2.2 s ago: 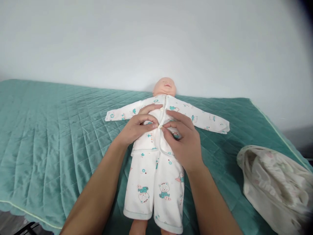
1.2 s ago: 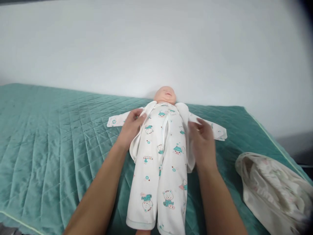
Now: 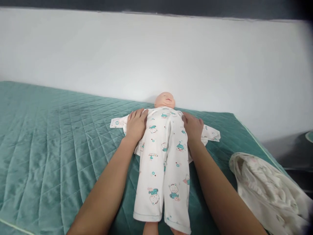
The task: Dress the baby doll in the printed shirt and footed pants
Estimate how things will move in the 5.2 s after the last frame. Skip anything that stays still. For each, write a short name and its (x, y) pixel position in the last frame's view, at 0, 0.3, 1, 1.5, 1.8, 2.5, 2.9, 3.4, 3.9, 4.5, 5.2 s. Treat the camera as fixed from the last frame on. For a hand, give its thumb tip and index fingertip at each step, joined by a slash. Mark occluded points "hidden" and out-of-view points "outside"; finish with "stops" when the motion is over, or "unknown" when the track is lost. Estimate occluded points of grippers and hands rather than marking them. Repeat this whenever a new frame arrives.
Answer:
baby doll: (165, 134) (165, 134) (165, 134) (165, 134) (164, 133) (170, 137) (174, 137) (170, 138) (165, 133) (164, 134) (157, 130)
printed baby shirt: (186, 132) (188, 137) (188, 139) (192, 141) (137, 135) (140, 136) (142, 135) (141, 138) (190, 144) (189, 142) (188, 141)
left hand: (146, 118)/(149, 110) (143, 116)/(147, 110) (133, 115)/(138, 110) (134, 115)/(138, 110) (134, 115)/(137, 110) (131, 116)/(134, 110) (129, 119)/(131, 113) (135, 119)/(135, 111) (133, 123)/(135, 113) (186, 123)/(183, 122) (186, 128)/(188, 122)
right hand: (185, 116)/(181, 114) (188, 114)/(185, 116) (182, 125)/(177, 114) (185, 125)/(185, 118) (153, 113)/(150, 107) (146, 116)/(145, 112) (151, 112)/(150, 108) (164, 107)/(162, 106) (190, 121)/(188, 117) (193, 120)/(190, 121) (196, 121)/(193, 122)

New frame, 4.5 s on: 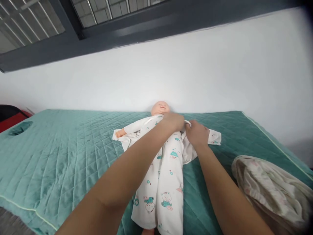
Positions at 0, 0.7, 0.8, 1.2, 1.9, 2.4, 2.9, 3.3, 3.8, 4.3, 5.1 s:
baby doll: (162, 141) (157, 137) (157, 138) (152, 140) (149, 141) (152, 141) stops
printed baby pants: (164, 178) (164, 178) (164, 178) (164, 178) (164, 178) (151, 174) (151, 169) (151, 175) (151, 178) (152, 184) (153, 187)
left hand: (179, 128)/(178, 127) (183, 133)/(185, 127) (183, 131)/(185, 126) (177, 124)/(179, 121) (173, 123)/(177, 119) (165, 126)/(169, 121) (149, 123)/(148, 120) (152, 131)/(147, 132) (149, 129)/(145, 137) (144, 131)/(142, 140) (133, 139)/(133, 150)
right hand: (189, 124)/(188, 125) (192, 125)/(191, 127) (192, 125)/(191, 127) (195, 125)/(193, 127) (204, 123)/(208, 120) (169, 124)/(166, 122) (157, 128)/(160, 120) (155, 132)/(157, 123) (163, 136)/(158, 135) (177, 145)/(169, 145) (175, 155)/(167, 152)

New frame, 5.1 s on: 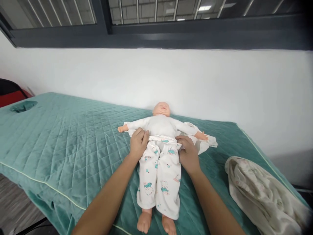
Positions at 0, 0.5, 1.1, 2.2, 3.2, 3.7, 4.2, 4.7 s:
left hand: (147, 131)/(145, 140) (147, 141)/(148, 139) (146, 141)/(147, 137) (146, 140)/(146, 138) (152, 145)/(150, 141) (148, 146)/(148, 147) (145, 146)/(146, 146) (146, 144)/(146, 144)
right hand: (181, 149)/(175, 146) (177, 145)/(172, 141) (176, 143)/(170, 134) (174, 141)/(174, 126) (163, 149)/(169, 140) (170, 156)/(174, 158) (170, 162)/(174, 168) (166, 165)/(170, 161)

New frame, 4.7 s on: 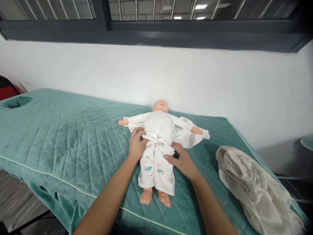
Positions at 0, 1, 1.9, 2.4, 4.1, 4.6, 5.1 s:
printed baby pants: (157, 163) (157, 153) (156, 159) (155, 158) (141, 225) hidden hidden
left hand: (146, 137)/(146, 137) (149, 132)/(149, 133) (149, 143)/(149, 140) (148, 148)/(147, 151) outside/(104, 217) unknown
right hand: (165, 154)/(168, 151) (166, 137)/(171, 142) (163, 162)/(167, 165) (160, 154)/(166, 155) outside unknown

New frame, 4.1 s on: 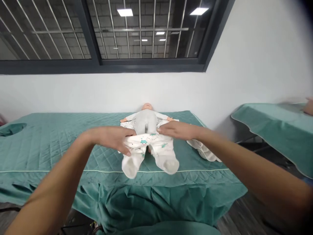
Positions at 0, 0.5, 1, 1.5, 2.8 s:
baby doll: (146, 119) (146, 119) (146, 119) (146, 119) (120, 118)
printed baby pants: (149, 147) (149, 137) (180, 185) (131, 145) (125, 143)
left hand: (131, 151)/(136, 143) (139, 120)/(144, 106) (154, 128)/(148, 110) (114, 110)/(115, 110) (112, 117)/(116, 120)
right hand: (157, 132)/(167, 138) (155, 114)/(163, 108) unknown

